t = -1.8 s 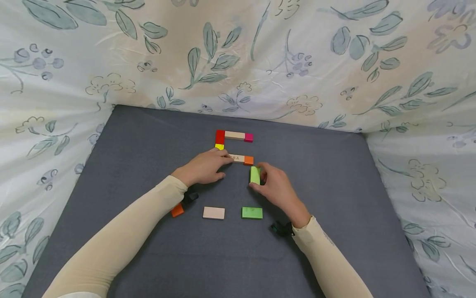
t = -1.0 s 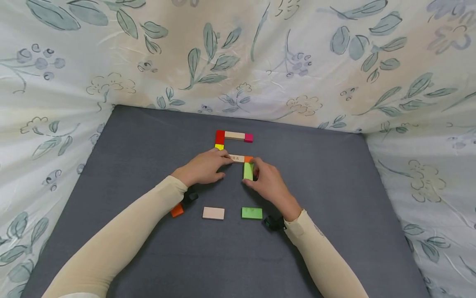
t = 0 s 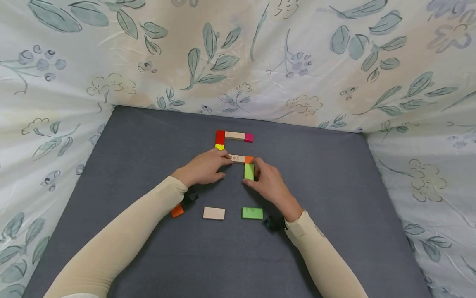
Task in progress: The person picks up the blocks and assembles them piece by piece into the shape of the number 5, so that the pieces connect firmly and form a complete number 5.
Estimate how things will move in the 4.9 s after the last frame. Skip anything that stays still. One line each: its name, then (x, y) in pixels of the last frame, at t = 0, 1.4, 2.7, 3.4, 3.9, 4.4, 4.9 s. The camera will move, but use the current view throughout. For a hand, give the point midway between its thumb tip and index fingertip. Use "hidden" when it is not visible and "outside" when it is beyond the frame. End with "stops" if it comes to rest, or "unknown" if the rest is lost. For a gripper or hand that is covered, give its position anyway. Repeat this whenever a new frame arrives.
right hand: (249, 172) (251, 163) (249, 161) (249, 166) stops

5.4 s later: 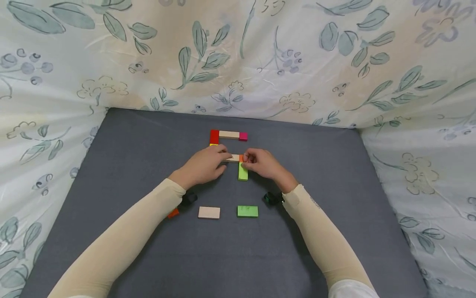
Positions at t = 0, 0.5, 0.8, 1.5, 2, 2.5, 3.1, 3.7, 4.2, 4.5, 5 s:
green rectangular block: (248, 211) (248, 211) (249, 211) (249, 210) (241, 194) (239, 187) stops
left hand: (231, 165) (251, 206) (252, 212) (251, 213) (244, 197) (240, 190) stops

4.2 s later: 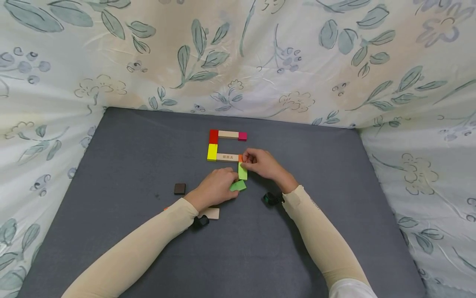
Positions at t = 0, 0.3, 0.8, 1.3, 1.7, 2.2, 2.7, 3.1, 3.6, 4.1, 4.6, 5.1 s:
beige rectangular block: (210, 214) (210, 214) (210, 214) (210, 214) (210, 214) (208, 211) (208, 210) (212, 200) (217, 192) stops
left hand: (239, 189) (239, 190) (237, 189) (223, 196) (214, 211) (213, 212) (211, 212) (215, 202) (219, 195) stops
right hand: (244, 164) (244, 164) (247, 161) (246, 184) (245, 190) stops

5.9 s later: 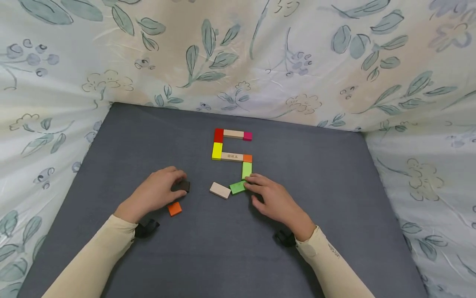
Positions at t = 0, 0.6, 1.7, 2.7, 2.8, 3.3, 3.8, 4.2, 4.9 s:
dark brown square block: (184, 186) (185, 186) (207, 181) stops
orange square block: (175, 209) (175, 209) (175, 209) (175, 209) (175, 209) (176, 208) (175, 210) (175, 207) (194, 170)
left hand: (186, 189) (189, 191) (209, 185) (202, 182) (196, 188) (183, 211) (178, 213) (177, 211) (199, 173)

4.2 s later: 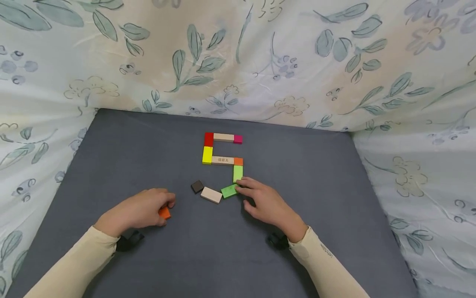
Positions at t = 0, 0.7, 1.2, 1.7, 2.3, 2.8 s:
orange square block: (164, 213) (184, 175) (188, 173) (191, 174) stops
left hand: (167, 217) (188, 177) (192, 175) (196, 177) stops

